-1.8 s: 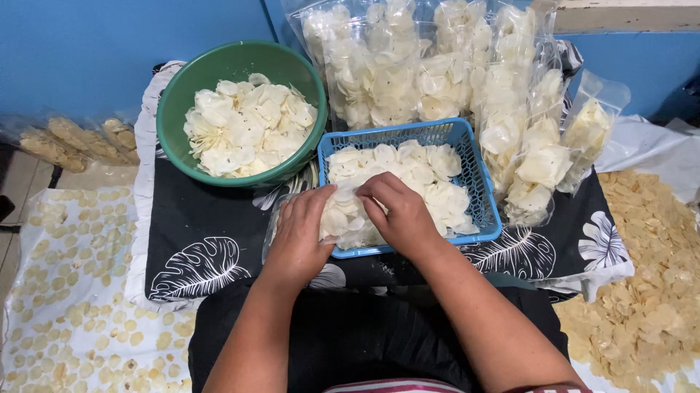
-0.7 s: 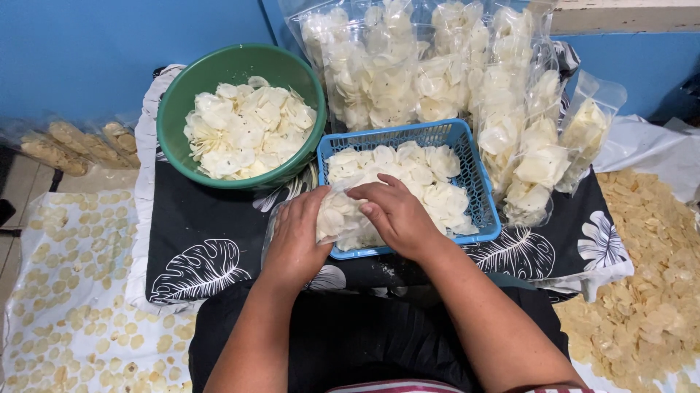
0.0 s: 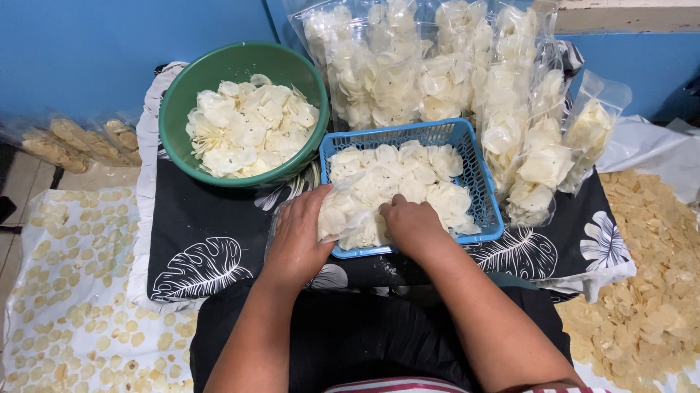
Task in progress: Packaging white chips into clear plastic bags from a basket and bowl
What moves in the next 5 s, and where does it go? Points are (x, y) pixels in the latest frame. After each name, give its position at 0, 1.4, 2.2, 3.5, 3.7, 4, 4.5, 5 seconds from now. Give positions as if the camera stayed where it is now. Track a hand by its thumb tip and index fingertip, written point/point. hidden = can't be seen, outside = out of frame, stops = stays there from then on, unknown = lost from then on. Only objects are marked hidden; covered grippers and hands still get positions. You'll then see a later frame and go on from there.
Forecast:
right hand: (391, 233)/(388, 214) (366, 195)/(363, 195) (361, 197)/(358, 193) (359, 202)/(343, 190) (351, 217)/(339, 194) (337, 239)/(335, 198) (375, 188)/(358, 180) (393, 232)/(390, 215)

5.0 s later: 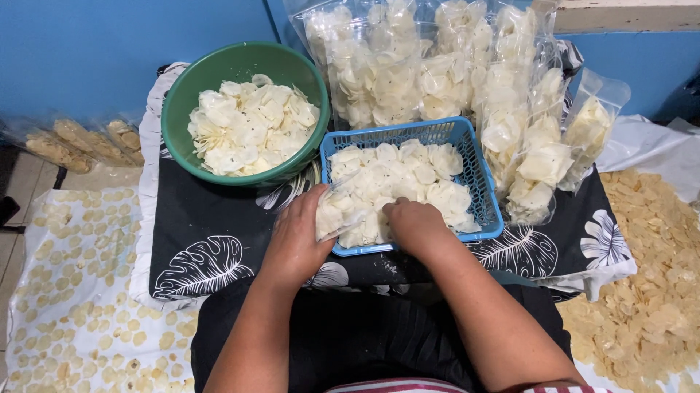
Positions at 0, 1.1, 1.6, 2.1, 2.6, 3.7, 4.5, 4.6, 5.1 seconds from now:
right hand: (394, 231)/(390, 214) (402, 175)/(395, 162) (365, 205)/(361, 190) (360, 208)/(357, 198) (353, 209)/(348, 213) (394, 225)/(392, 213) (400, 210)/(391, 216) (399, 210)/(391, 216) (394, 201)/(393, 199)

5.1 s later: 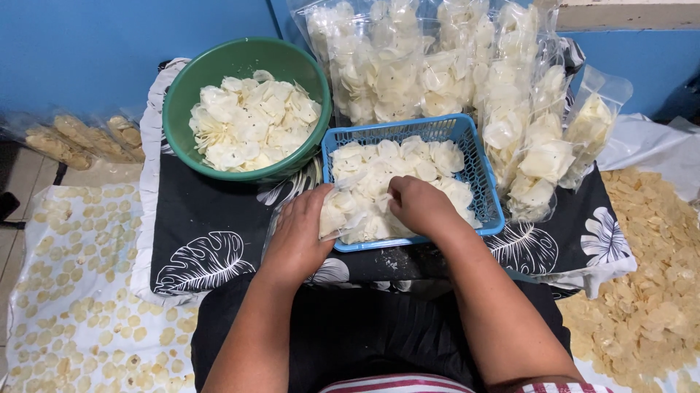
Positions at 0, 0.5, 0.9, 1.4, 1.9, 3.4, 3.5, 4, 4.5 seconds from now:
right hand: (395, 202)/(394, 200) (397, 187)/(390, 178) (395, 175)/(388, 174) (364, 193)/(366, 196) (358, 199)/(356, 204) (388, 230)/(383, 220) (388, 229)/(385, 223) (380, 233)/(384, 221) (379, 229)/(386, 225)

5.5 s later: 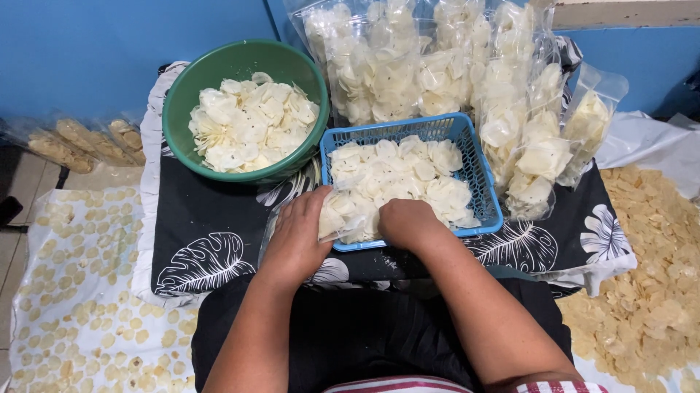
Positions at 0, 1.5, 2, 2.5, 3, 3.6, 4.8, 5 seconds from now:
right hand: (385, 223)/(391, 225) (382, 183)/(381, 179) (365, 199)/(366, 198) (356, 203)/(353, 203) (358, 209)/(352, 210) (383, 228)/(382, 213) (380, 214)/(379, 207) (387, 207)/(379, 202)

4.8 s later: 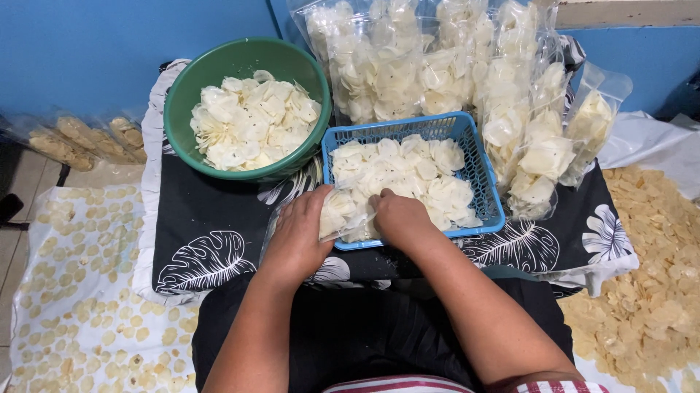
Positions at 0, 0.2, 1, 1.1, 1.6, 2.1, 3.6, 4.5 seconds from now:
clear plastic bag of white chips: (329, 215) (329, 215) (329, 216) (328, 217) (327, 219) (326, 220) (271, 191) (327, 188)
left hand: (329, 238)/(330, 186) (330, 238)/(331, 187) (330, 238)/(331, 187) (331, 239)/(332, 189) (331, 240)/(334, 190) (338, 242)/(333, 189) (289, 193)/(249, 165) (349, 219)/(304, 167)
right hand: (381, 212)/(380, 205) (388, 205)/(380, 200) (364, 195)/(365, 192) (356, 206)/(359, 202) (353, 212)/(359, 212) (357, 204)/(363, 206) (391, 201)/(386, 200) (354, 212)/(359, 150)

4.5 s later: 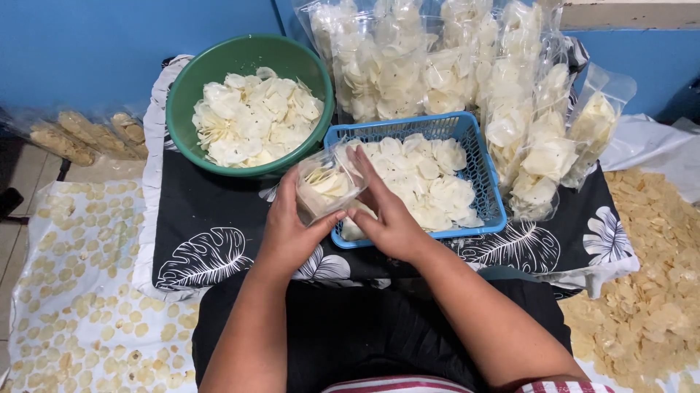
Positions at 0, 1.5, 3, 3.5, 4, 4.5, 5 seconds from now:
clear plastic bag of white chips: (327, 186) (327, 205) (325, 214) (326, 209) (326, 210) (323, 213) (322, 215)
left hand: (349, 217)/(304, 165) (338, 225)/(319, 180) (332, 233)/(331, 182) (334, 231)/(324, 182) (335, 232)/(325, 183) (332, 233)/(328, 184) (329, 235)/(328, 186)
right hand: (355, 210)/(360, 148) (381, 215)/(369, 190) (357, 206)/(349, 204) (387, 191)/(384, 183) (382, 214)/(379, 213) (348, 210)/(344, 209) (346, 213)/(342, 206)

